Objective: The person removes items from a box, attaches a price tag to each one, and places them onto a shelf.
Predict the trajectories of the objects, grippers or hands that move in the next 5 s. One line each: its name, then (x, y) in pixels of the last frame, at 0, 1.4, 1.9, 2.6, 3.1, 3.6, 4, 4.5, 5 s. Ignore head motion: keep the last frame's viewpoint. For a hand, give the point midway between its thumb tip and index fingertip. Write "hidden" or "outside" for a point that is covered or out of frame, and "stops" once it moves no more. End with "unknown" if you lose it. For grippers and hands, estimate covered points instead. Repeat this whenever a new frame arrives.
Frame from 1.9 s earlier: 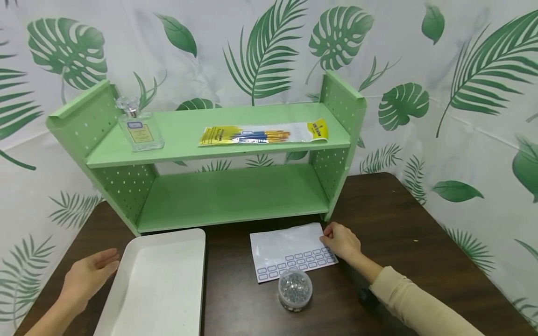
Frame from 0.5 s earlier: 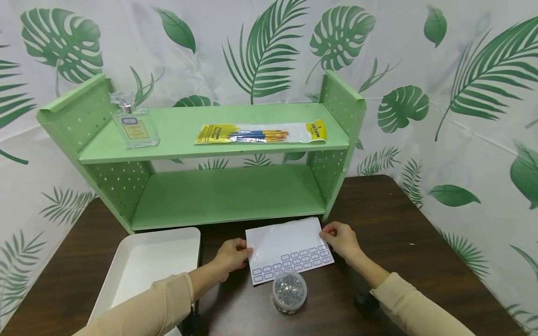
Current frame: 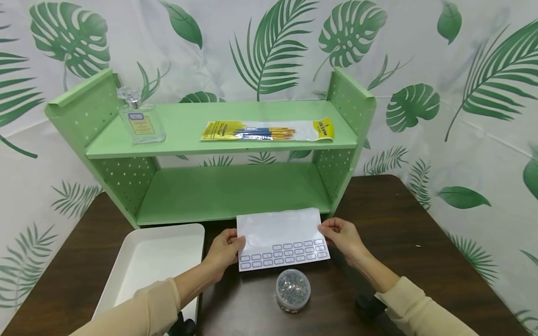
white sheet of blue-bordered price labels: (282, 240) (270, 230) stops
small blue-bordered price sticker: (277, 247) (264, 238) stops
left hand: (246, 236) (266, 238) stops

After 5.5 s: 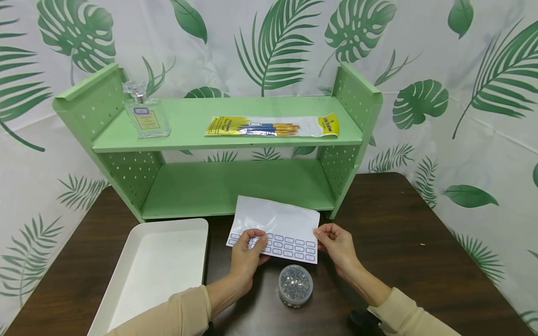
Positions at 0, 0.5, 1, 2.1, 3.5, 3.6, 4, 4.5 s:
white sheet of blue-bordered price labels: (275, 229) (286, 235) (292, 238) stops
small blue-bordered price sticker: (268, 236) (263, 240) (254, 236) (268, 245) (293, 280) (294, 281) (296, 297) (295, 301)
left hand: (269, 236) (264, 241) (255, 236) (282, 245) (292, 279) (293, 281) (293, 297) (292, 302)
right hand: (318, 232) (327, 231) (330, 231) (303, 242) (303, 278) (303, 282) (304, 295) (303, 301)

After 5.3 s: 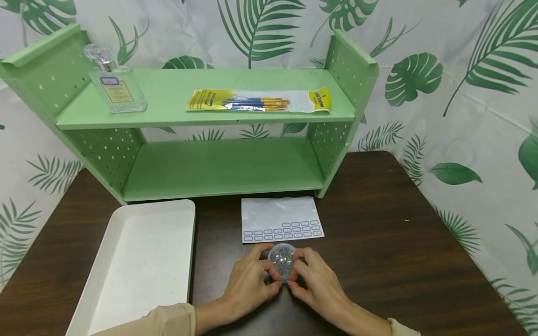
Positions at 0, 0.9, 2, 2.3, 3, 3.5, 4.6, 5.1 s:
round clear plastic jar of metal pins: (283, 262) (284, 263) (283, 261) (283, 261) (280, 261) (273, 258) (233, 183) (223, 178)
left hand: (281, 283) (279, 281) (221, 206) (137, 167) (91, 156) (95, 159) stops
right hand: (296, 280) (292, 266) (289, 258) (289, 258) (285, 259) (279, 254) (239, 178) (230, 174)

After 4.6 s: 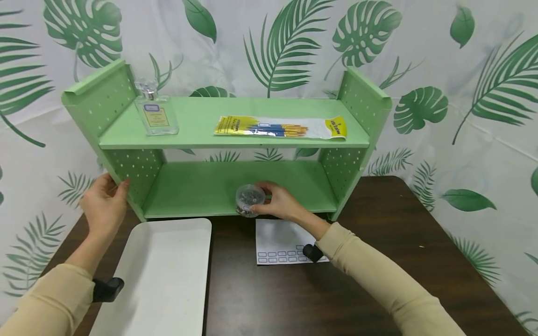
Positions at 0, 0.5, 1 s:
round clear plastic jar of metal pins: (250, 201) (240, 196) (239, 192)
right hand: (256, 196) (247, 192) (246, 188)

